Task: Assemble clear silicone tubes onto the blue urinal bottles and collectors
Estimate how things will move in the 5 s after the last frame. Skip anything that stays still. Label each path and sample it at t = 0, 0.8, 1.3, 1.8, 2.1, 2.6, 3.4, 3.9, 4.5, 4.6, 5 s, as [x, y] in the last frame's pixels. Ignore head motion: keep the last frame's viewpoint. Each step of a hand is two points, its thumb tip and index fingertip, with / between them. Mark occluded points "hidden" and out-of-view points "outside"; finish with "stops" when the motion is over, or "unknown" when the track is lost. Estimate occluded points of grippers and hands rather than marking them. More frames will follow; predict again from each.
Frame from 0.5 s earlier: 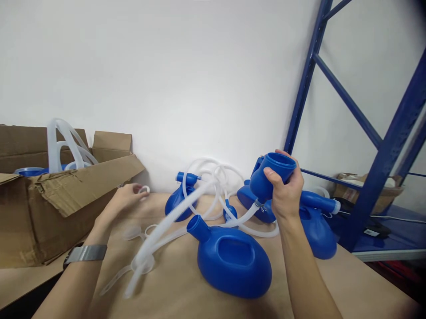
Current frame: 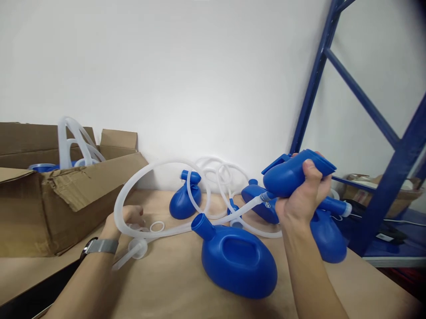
blue collector cup with handle: [294, 175] [266, 181] [278, 183] [280, 180] [290, 179] [272, 176] [281, 177] [264, 180] [247, 188] [248, 190] [270, 214]
clear corrugated tube with cap: [143, 172] [132, 165] [123, 167] [104, 178] [114, 183] [112, 180] [97, 203] [94, 208] [115, 246] [113, 243] [140, 185]
white plastic ring: [136, 227] [148, 219] stops
left hand: [149, 221]/[140, 215] [238, 200]/[239, 219] [231, 197]/[224, 214] [232, 211]/[216, 215] [234, 212]/[215, 215] [232, 209]/[225, 197] [233, 216]/[233, 202] [237, 213]/[235, 203] [242, 216]/[230, 234] [245, 218]/[228, 235] [258, 252]/[226, 247]
right hand: [309, 162]/[317, 157] [273, 172]/[289, 168] [293, 177]/[312, 168] [298, 170]/[304, 160] [318, 165]/[303, 162] [294, 159]/[287, 162] [312, 164]/[295, 154] [283, 167]/[283, 154] [245, 180]/[252, 158] [250, 184]/[253, 158] [301, 237]/[276, 170]

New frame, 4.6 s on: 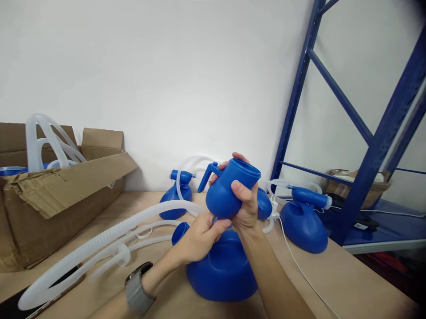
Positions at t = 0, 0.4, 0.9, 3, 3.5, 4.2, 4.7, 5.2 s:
blue collector cup with handle: [231, 188] [250, 212] [261, 174] [211, 214] [230, 194] [242, 182] [238, 192] [239, 179]
clear corrugated tube with cap: [83, 253] [115, 187] [178, 200] [105, 173] [139, 169] [174, 165] [144, 185] [144, 185]
left hand: [230, 216]/[215, 234] [241, 250]/[212, 247] [250, 211]/[234, 222] [232, 206]/[226, 207] unknown
right hand: [232, 182]/[236, 155] [280, 233]/[256, 166] [277, 153]/[274, 143] [187, 247]/[189, 187] unknown

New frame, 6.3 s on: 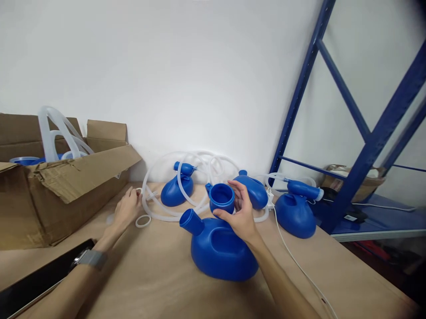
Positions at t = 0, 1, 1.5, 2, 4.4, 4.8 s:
blue collector cup with handle: [222, 199] [212, 171] [196, 166] [215, 172] [227, 173] [229, 175]
white plastic ring: [138, 192] [209, 169] [156, 149] [179, 172] [207, 165] [208, 167]
left hand: [142, 194]/[143, 196] [223, 169]/[223, 156] [168, 143]/[179, 135] [202, 166]/[203, 148] [158, 195]/[153, 190] unknown
right hand: [212, 207]/[224, 179] [200, 182]/[213, 161] [206, 190]/[213, 150] [231, 166]/[219, 165] [221, 184]/[223, 161] [223, 186]/[225, 163]

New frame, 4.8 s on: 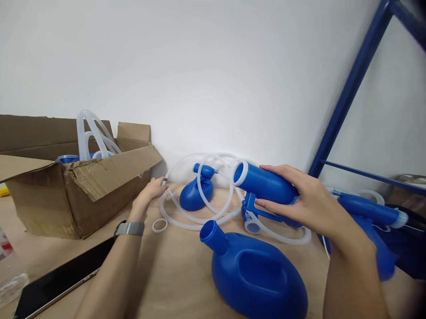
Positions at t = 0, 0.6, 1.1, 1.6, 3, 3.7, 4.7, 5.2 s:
blue collector cup with handle: [265, 184] [262, 183] [257, 184] [249, 188] [257, 174] [255, 195] [251, 209] [233, 188]
clear corrugated tube with cap: [167, 186] [163, 184] [162, 184] hidden [169, 171] [155, 179] [150, 189] [226, 276]
white plastic ring: [240, 174] [236, 175] [233, 176] [226, 181] [240, 162] [235, 185] [226, 204] [209, 185]
right hand: [257, 198]/[259, 168] [254, 196]/[258, 170] [252, 195]/[251, 167] [245, 199]/[241, 174] [253, 180]/[256, 160] [258, 191]/[246, 180] [250, 184]/[236, 185] [262, 161]/[246, 163]

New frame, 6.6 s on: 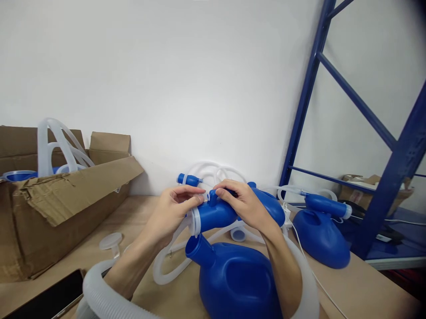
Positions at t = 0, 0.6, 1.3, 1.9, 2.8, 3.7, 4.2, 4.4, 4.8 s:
blue collector cup with handle: [216, 214] [216, 215] [211, 217] [248, 181] [287, 175] [291, 178] [247, 183] [227, 189] [220, 227]
clear corrugated tube with cap: [106, 300] [296, 290] [295, 288] [315, 279] outside outside [330, 261] [321, 254] [327, 251]
white plastic ring: [196, 221] [199, 224] [196, 225] [234, 168] [277, 160] [282, 164] hidden hidden hidden
white plastic ring: [133, 250] [133, 250] [133, 250] [133, 250] [133, 250] [145, 243] [165, 252] [198, 232] [199, 238]
left hand: [209, 195]/[206, 193] [211, 198]/[208, 197] [207, 198]/[206, 199] [211, 217]/[210, 183] [149, 227]/[135, 230] [139, 259]/[137, 257] [154, 258]/[158, 253] [189, 239]/[193, 223] [192, 241]/[196, 231]
right hand: [214, 189]/[211, 196] [211, 199]/[215, 198] [214, 202]/[225, 204] [257, 162]/[255, 172] [298, 167]/[305, 168] [306, 172]/[309, 172] [246, 175]/[249, 175] [221, 187]/[221, 183] [210, 209]/[202, 210]

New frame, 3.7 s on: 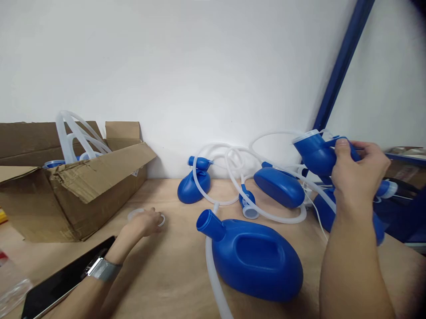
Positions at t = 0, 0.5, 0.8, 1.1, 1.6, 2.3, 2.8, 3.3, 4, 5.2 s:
blue collector cup with handle: [317, 154] [261, 162] [238, 169] [231, 207] [230, 201] stops
clear corrugated tube with cap: [216, 284] [359, 244] [348, 237] [356, 235] [378, 228] [378, 228] [378, 228] [378, 228] [378, 228] [351, 233]
large blue urinal bottle: [256, 259] [256, 259] [256, 259] [256, 259] [259, 257] [259, 258] [258, 257] [248, 256] [240, 252] [241, 251]
white plastic ring: [306, 137] hidden hidden hidden hidden hidden hidden hidden hidden [230, 179]
white plastic ring: [160, 219] [175, 227] [200, 211] [203, 216] [208, 219] [210, 221] [206, 221] [198, 223] [191, 221] [190, 219]
clear round lid with strap: [135, 214] [135, 214] [135, 214] [135, 214] [135, 214] [135, 214] [135, 214] [147, 218] [152, 215] [176, 199]
left hand: [159, 231]/[158, 229] [171, 231]/[174, 227] [198, 216]/[203, 203] [202, 218]/[206, 209] [212, 225]/[214, 210] [216, 190]/[233, 210] [195, 193]/[198, 193] [152, 214]/[152, 215] [159, 216]/[159, 210] [175, 198]/[181, 204]
right hand: [339, 144]/[343, 145] [259, 153]/[263, 153] [231, 168]/[231, 163] [220, 190]/[212, 191] [230, 247]/[220, 223] [232, 251]/[224, 234] [233, 249]/[220, 221] [218, 245]/[210, 225] [211, 232]/[203, 219] [226, 192]/[228, 170]

